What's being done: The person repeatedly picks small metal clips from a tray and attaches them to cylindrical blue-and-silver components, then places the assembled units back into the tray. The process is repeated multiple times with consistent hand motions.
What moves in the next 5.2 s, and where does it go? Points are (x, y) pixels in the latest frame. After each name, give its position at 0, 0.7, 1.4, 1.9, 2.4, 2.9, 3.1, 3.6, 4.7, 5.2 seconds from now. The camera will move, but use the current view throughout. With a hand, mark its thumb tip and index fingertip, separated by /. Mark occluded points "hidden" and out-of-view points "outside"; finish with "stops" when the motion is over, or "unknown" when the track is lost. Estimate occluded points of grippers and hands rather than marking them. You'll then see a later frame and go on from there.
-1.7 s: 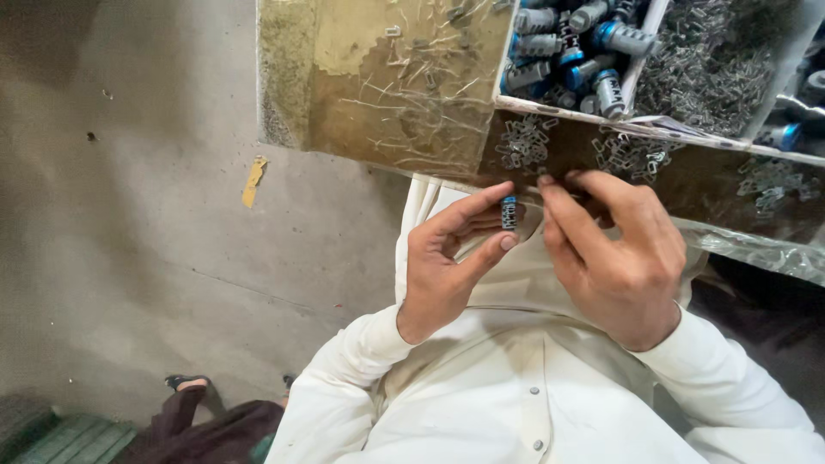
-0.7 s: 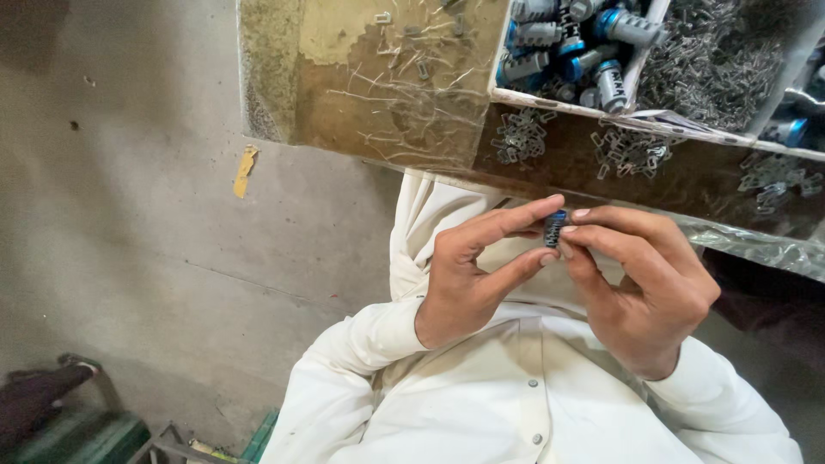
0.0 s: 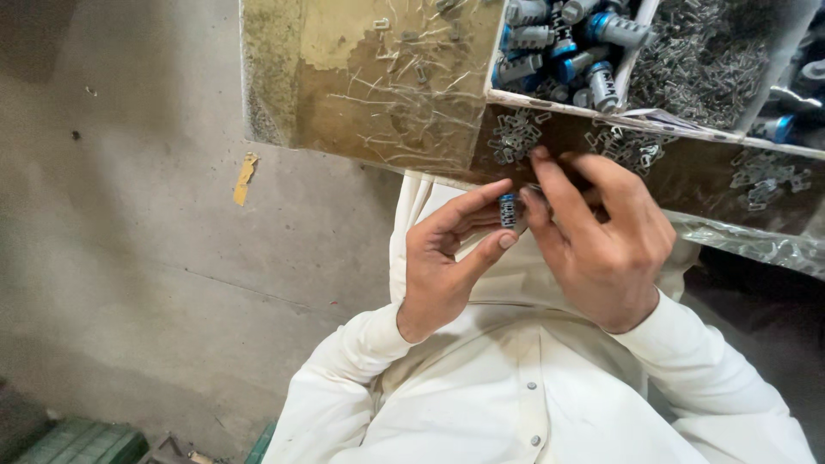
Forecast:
blue-and-silver lock cylinder: (508, 211) (556, 234) (579, 239) (573, 230) (590, 235) (589, 238) (593, 238) (571, 251) (571, 253) hidden
black-headed keys on a ring: (802, 102) (802, 102) (802, 102) (802, 102) (802, 102) (802, 102) (802, 102) outside (606, 264) hidden
left hand: (511, 240)/(503, 184) (552, 266)/(553, 206) (571, 269)/(580, 209) (570, 263)/(572, 203) (584, 270)/(590, 209) (580, 268)/(592, 206) (576, 262)/(599, 213) (562, 269)/(575, 230) (560, 262)/(568, 224) (544, 247)/(560, 219)
right hand: (536, 195)/(546, 163) (577, 233)/(597, 219) (601, 252)/(610, 235) (637, 215)/(651, 202) (614, 249)/(631, 238) (611, 253)/(619, 232) (611, 249)/(624, 227) (786, 144)/outside (590, 275)/(591, 251) (651, 117)/(682, 83)

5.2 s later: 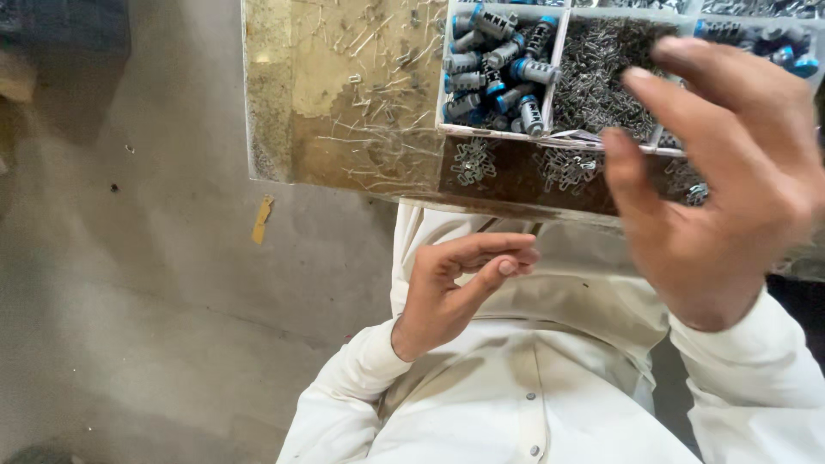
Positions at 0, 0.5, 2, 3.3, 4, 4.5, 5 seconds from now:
blue-and-silver lock cylinder: hidden (524, 243) (631, 44) (634, 60) (631, 50) (630, 42) (636, 46)
left hand: (513, 263)/(528, 238) (513, 259)/(515, 220) (606, 86)/(649, 5) (609, 91)/(661, 6) (613, 96)/outside (615, 87)/outside (614, 83)/outside
right hand: (584, 148)/(602, 121) (534, 265)/(546, 234) (642, 86)/(664, 82) (650, 85)/(675, 88) (666, 69)/(677, 81) (655, 76)/(671, 76) (655, 92)/(676, 92)

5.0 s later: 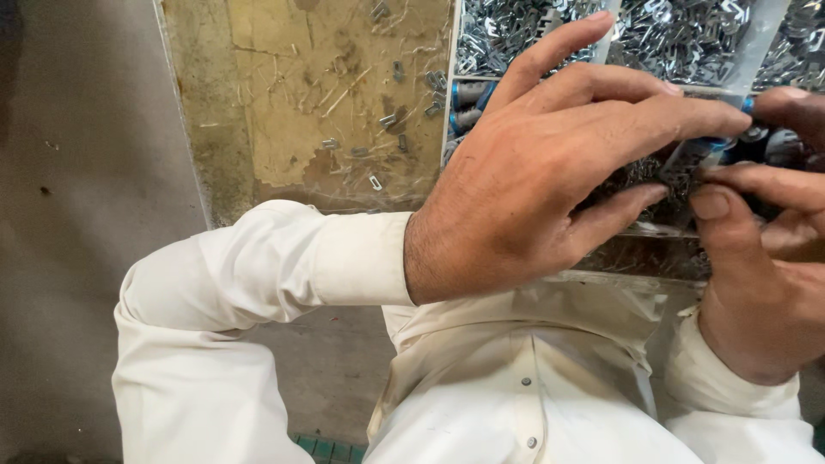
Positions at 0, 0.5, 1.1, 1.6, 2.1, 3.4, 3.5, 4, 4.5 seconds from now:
left hand: (653, 187)/(737, 116) (659, 194)/(742, 123) (660, 202)/(741, 121) (663, 206)/(744, 114) (654, 208)/(733, 125) (653, 203)/(738, 134) (650, 207)/(735, 133) (664, 213)/(736, 131) (665, 212)/(737, 130)
right hand: (694, 178)/(718, 173) (683, 181)/(715, 176) (699, 187)/(710, 180) (716, 175)/(716, 183) (697, 184)/(719, 181) (702, 174)/(712, 163) (719, 178)/(722, 175) (706, 186)/(717, 189) (712, 191)/(720, 193)

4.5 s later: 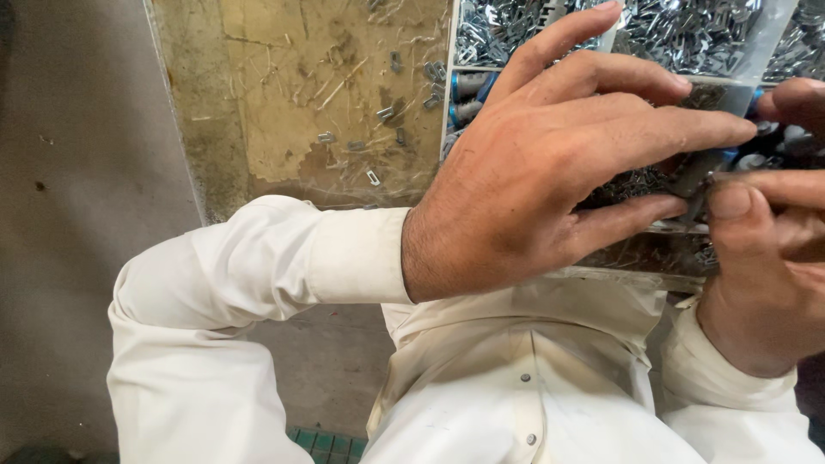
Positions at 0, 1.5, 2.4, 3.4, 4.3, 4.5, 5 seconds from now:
blue-and-silver lock cylinder: (699, 170) (700, 174) (700, 179) (698, 161) (702, 171) (706, 157) (620, 210)
left hand: (670, 208)/(746, 123) (666, 209)/(754, 124) (658, 193)/(748, 137) (658, 186)/(746, 129) (661, 213)/(739, 129) (662, 187)/(753, 123) (598, 235)/(646, 192)
right hand: (718, 186)/(725, 189) (721, 184)/(726, 184) (703, 190)/(719, 187) (720, 176)/(725, 168) (703, 174)/(725, 178) (728, 190)/(725, 175) outside

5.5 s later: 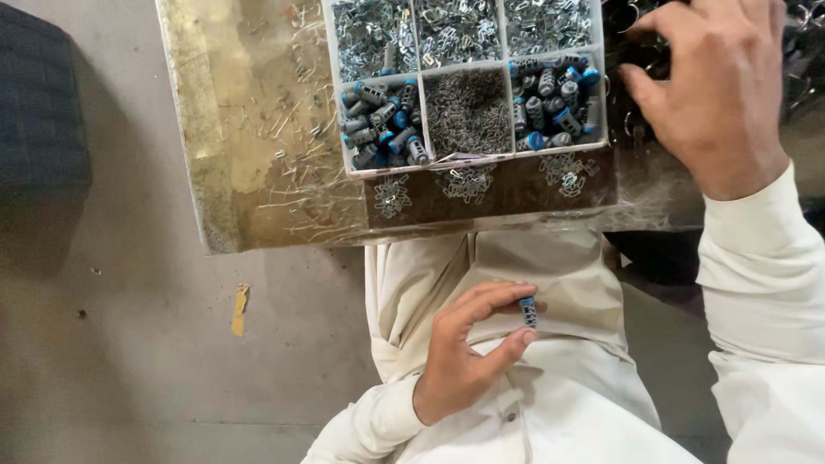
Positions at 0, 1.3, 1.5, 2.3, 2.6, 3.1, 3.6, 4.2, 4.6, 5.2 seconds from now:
blue-and-silver lock cylinder: (528, 311) (496, 286) (465, 274) (443, 261) (443, 258) (447, 262) (481, 271) (484, 277) (465, 268) (484, 271)
black-headed keys on a ring: (641, 32) (591, 152) stops
left hand: (530, 334)/(529, 289) (499, 311)/(495, 266) (471, 297)/(461, 255) (451, 283)/(440, 242) (451, 279)/(438, 239) (455, 283)/(443, 243) (484, 297)/(477, 251) (486, 302)/(482, 254) (468, 293)/(457, 247) (488, 296)/(478, 251)
right hand: (655, 81)/(661, 55) (628, 224)/(623, 202) (505, 258)/(499, 236) (481, 245)/(478, 230) (487, 243)/(488, 229) (488, 253)/(488, 241) (504, 274)/(508, 259) (495, 276)/(497, 263) (482, 260)/(472, 239) (505, 275)/(511, 256)

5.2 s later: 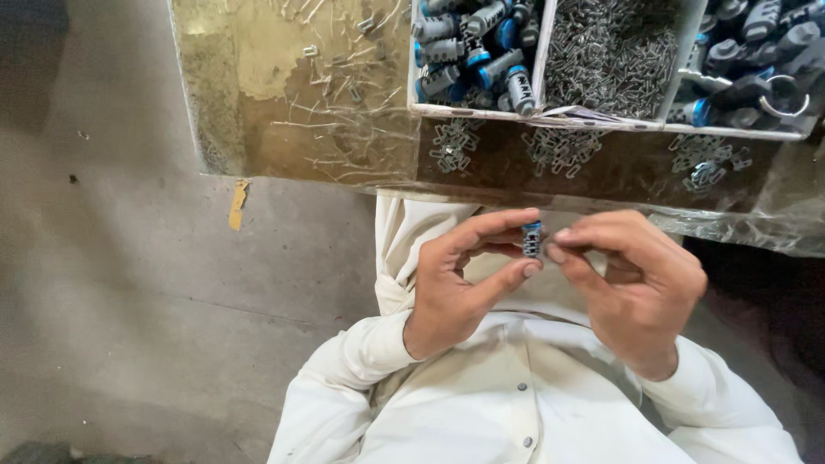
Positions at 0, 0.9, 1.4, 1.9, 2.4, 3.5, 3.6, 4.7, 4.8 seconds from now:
blue-and-silver lock cylinder: (531, 240) (547, 245) (562, 246) (566, 250) (549, 250) (522, 237) (520, 236) (529, 239) (530, 241)
left hand: (532, 271)/(528, 214) (547, 278)/(547, 221) (563, 279)/(564, 221) (563, 280)/(568, 222) (543, 280)/(546, 226) (519, 266)/(517, 214) (519, 267)/(517, 211) (525, 270)/(526, 217) (526, 271)/(527, 218)
right hand: (556, 247)/(569, 225) (673, 217)/(683, 192) (628, 241)/(640, 228) (590, 257)/(606, 246) (569, 258)/(568, 241) (542, 230)/(556, 222) (540, 237)/(554, 222) (540, 248)/(552, 237) (540, 248)/(554, 238)

